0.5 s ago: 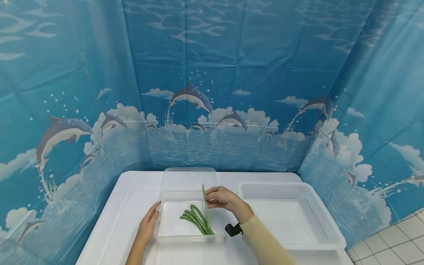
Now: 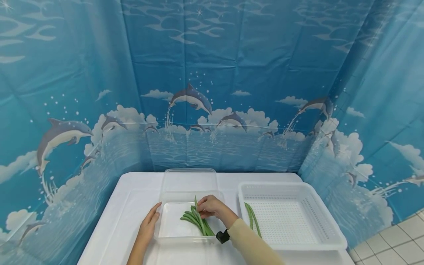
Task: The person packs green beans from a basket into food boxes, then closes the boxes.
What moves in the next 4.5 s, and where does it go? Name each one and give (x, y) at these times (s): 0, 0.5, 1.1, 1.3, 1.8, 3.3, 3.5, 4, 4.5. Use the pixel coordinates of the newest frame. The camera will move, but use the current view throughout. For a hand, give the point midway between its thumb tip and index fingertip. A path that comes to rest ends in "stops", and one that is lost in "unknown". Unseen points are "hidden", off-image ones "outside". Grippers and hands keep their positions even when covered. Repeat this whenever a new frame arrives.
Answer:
green bean: (254, 219) (254, 219) (254, 219) (254, 219) (254, 219) (254, 223) (255, 218) (237, 202) (208, 206)
right hand: (203, 209) (203, 212) (217, 199) (235, 193) (269, 201) (257, 217) (257, 211) (240, 193) (211, 198)

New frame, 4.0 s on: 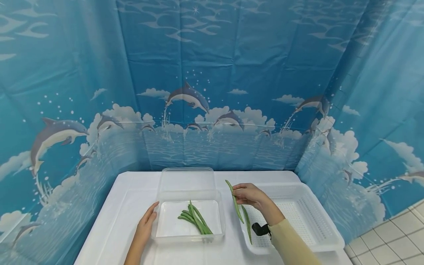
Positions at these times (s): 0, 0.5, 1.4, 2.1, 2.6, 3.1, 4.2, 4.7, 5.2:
green bean: (235, 200) (206, 205) (199, 216) (204, 217) stops
green bean: (248, 223) (248, 223) (248, 223) (248, 223) (248, 223) (248, 223) (252, 212) (228, 202) (197, 211)
right hand: (238, 192) (209, 197) (200, 212) (225, 195) (258, 204) (257, 217) (255, 205) (232, 195) (202, 205)

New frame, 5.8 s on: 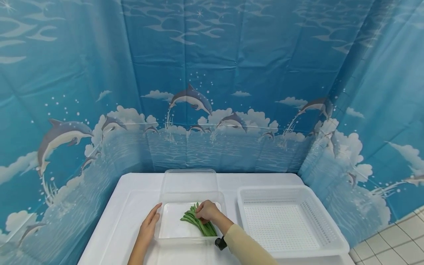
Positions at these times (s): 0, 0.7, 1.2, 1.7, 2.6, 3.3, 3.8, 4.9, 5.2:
translucent plastic box lid: (190, 184) (190, 184) (190, 184) (191, 182) (190, 174) (191, 193) (192, 213) stops
left hand: (166, 207) (156, 186) (165, 182) (170, 183) (162, 177) (170, 191) (173, 213) (174, 210) (175, 195)
right hand: (202, 215) (219, 181) (223, 178) (226, 178) (230, 175) (227, 187) (227, 216) (225, 216) (220, 198)

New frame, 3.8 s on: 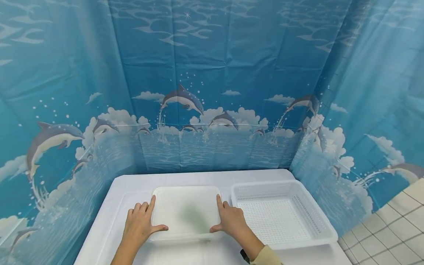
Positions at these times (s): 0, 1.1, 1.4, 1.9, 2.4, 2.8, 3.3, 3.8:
left hand: (167, 212) (168, 210) (169, 195) (176, 196) (179, 203) (178, 214) (176, 213) (158, 216)
right hand: (220, 213) (219, 213) (213, 195) (208, 195) (209, 204) (209, 217) (211, 216) (225, 212)

